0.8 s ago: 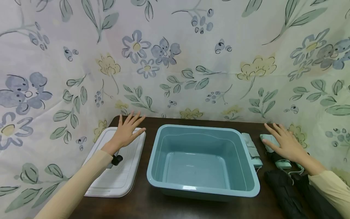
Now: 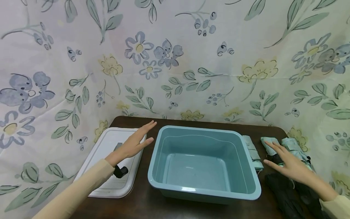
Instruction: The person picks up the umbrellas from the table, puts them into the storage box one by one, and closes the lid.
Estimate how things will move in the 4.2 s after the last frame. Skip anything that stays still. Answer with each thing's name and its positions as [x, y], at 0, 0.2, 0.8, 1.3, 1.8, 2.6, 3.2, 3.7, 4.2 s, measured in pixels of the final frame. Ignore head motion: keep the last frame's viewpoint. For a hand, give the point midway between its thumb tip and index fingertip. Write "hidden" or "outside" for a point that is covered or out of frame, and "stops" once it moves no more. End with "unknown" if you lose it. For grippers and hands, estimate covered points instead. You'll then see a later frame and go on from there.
black folded umbrella: [284, 196] [284, 196] [284, 196] [284, 196] [284, 196] [284, 195] [283, 191] [283, 184] [277, 177]
left hand: [153, 131] [156, 136] [162, 143] stops
right hand: [266, 151] [268, 157] [269, 173] [269, 183] [271, 188] [270, 184] [273, 178] [273, 170] [267, 165]

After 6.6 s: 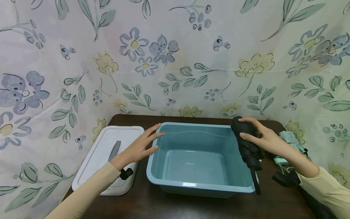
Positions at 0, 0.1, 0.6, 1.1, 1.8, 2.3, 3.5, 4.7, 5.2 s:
black folded umbrella: [247, 142] [245, 142] [234, 142] [226, 140] [212, 141] [203, 140] [187, 149] [175, 157] [171, 160]
right hand: [242, 127] [240, 127] [229, 127] [220, 125] [206, 127] [198, 126] [180, 136] [169, 143] [170, 146]

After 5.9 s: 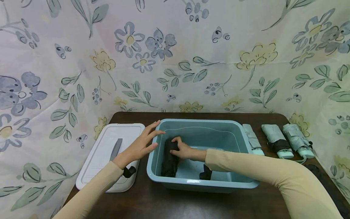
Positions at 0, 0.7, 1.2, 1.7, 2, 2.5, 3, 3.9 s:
right hand: [170, 147] [172, 146] [172, 142] [172, 140] [177, 140] [187, 137] [197, 137] [216, 141]

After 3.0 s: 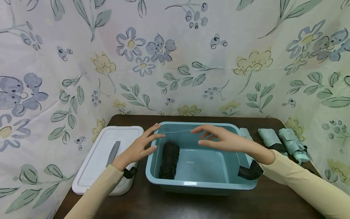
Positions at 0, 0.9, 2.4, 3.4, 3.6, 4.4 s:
right hand: [196, 138] [214, 143] [256, 148] [264, 166] [267, 168] [279, 172]

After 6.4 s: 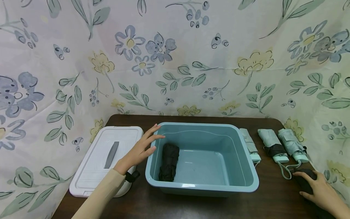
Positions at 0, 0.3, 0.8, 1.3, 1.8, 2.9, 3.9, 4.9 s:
black folded umbrella: [312, 190] [312, 190] [315, 193] [311, 192] [303, 186] [282, 167] [269, 155] [256, 144]
right hand: [298, 183] [297, 183] [303, 180] [298, 174] [292, 167] [276, 149] [265, 136] [252, 125]

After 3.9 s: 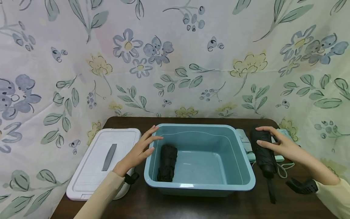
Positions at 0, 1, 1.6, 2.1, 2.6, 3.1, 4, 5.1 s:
black folded umbrella: [264, 152] [250, 141] [236, 139] [224, 140] [215, 144] [207, 145] [194, 150] [188, 160]
right hand: [260, 135] [248, 125] [231, 123] [218, 126] [208, 129] [200, 131] [186, 137] [178, 149]

